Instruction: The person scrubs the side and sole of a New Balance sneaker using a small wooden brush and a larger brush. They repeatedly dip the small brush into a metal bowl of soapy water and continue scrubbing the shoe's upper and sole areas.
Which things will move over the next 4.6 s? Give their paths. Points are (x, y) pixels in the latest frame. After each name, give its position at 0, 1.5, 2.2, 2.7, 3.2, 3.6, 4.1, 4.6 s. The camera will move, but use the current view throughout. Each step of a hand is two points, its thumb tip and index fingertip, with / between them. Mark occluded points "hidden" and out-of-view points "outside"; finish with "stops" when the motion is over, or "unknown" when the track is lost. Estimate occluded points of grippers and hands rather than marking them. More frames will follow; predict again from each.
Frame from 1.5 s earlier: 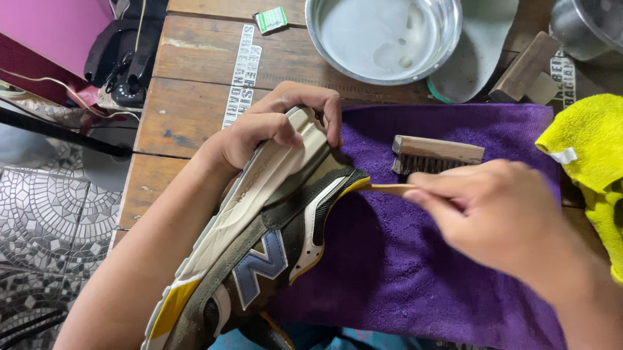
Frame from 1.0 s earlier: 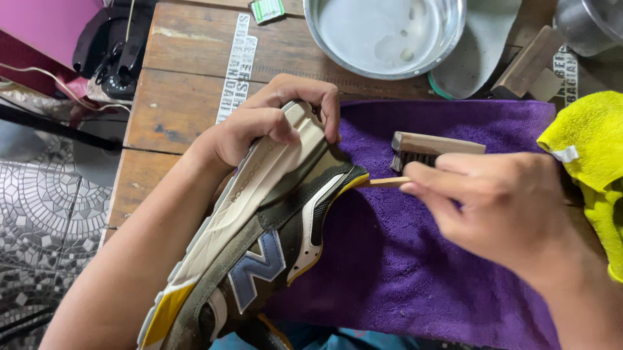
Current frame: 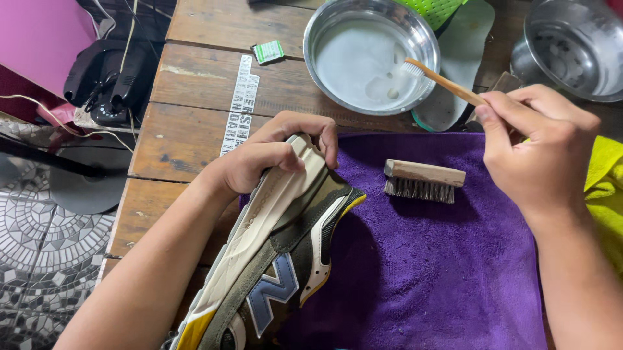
bamboo toothbrush: (462, 92) (438, 80) (430, 69) (427, 73) (434, 73) (425, 73) (429, 74) (469, 89)
left hand: (293, 172)/(324, 167) (292, 172)/(323, 166) (292, 171)/(321, 166) (291, 172)/(323, 166) (290, 171)/(322, 166) (291, 171)/(322, 166) (290, 171)/(322, 165) (277, 163)/(315, 159)
right hand: (487, 99)/(482, 99) (455, 90)/(452, 77) (443, 75)/(442, 64) (438, 80)/(439, 68) (446, 81)/(444, 67) (432, 81)/(431, 71) (445, 79)/(442, 68) (482, 93)/(484, 83)

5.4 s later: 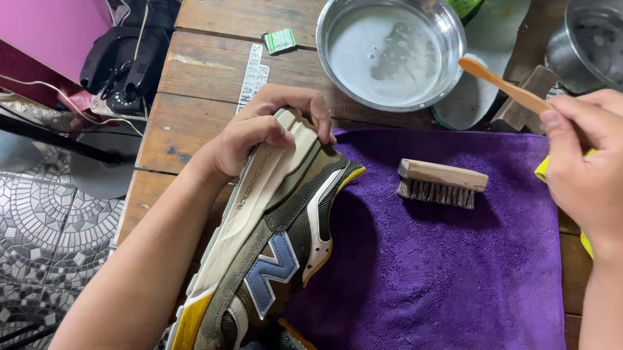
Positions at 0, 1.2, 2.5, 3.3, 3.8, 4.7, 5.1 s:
olive New Balance sneaker: (263, 241) (270, 236) (275, 234) stops
bamboo toothbrush: (528, 99) (353, 215) (369, 210) (360, 200) (389, 197) (369, 192) (377, 194)
left hand: (283, 146)/(321, 141) (292, 154)/(330, 153) stops
right hand: (545, 113)/(539, 108) (369, 221)/(376, 221) (384, 213)/(382, 207) (380, 213)/(379, 205) (405, 208)/(401, 194) (384, 201)/(391, 199) (394, 199)/(397, 191)

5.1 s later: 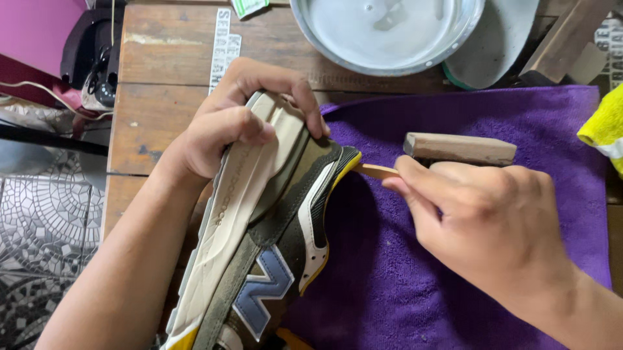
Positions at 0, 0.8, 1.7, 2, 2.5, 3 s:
olive New Balance sneaker: (253, 233) (252, 241) (258, 233) (256, 233) (263, 234) (276, 234)
bamboo toothbrush: (382, 172) (381, 193) (391, 186) (394, 188) (410, 200) (488, 204)
right hand: (402, 176)/(405, 166) (402, 199)/(398, 179) (410, 199)/(404, 182) (415, 200)/(408, 182) (422, 217)/(435, 204) (529, 214)/(523, 220)

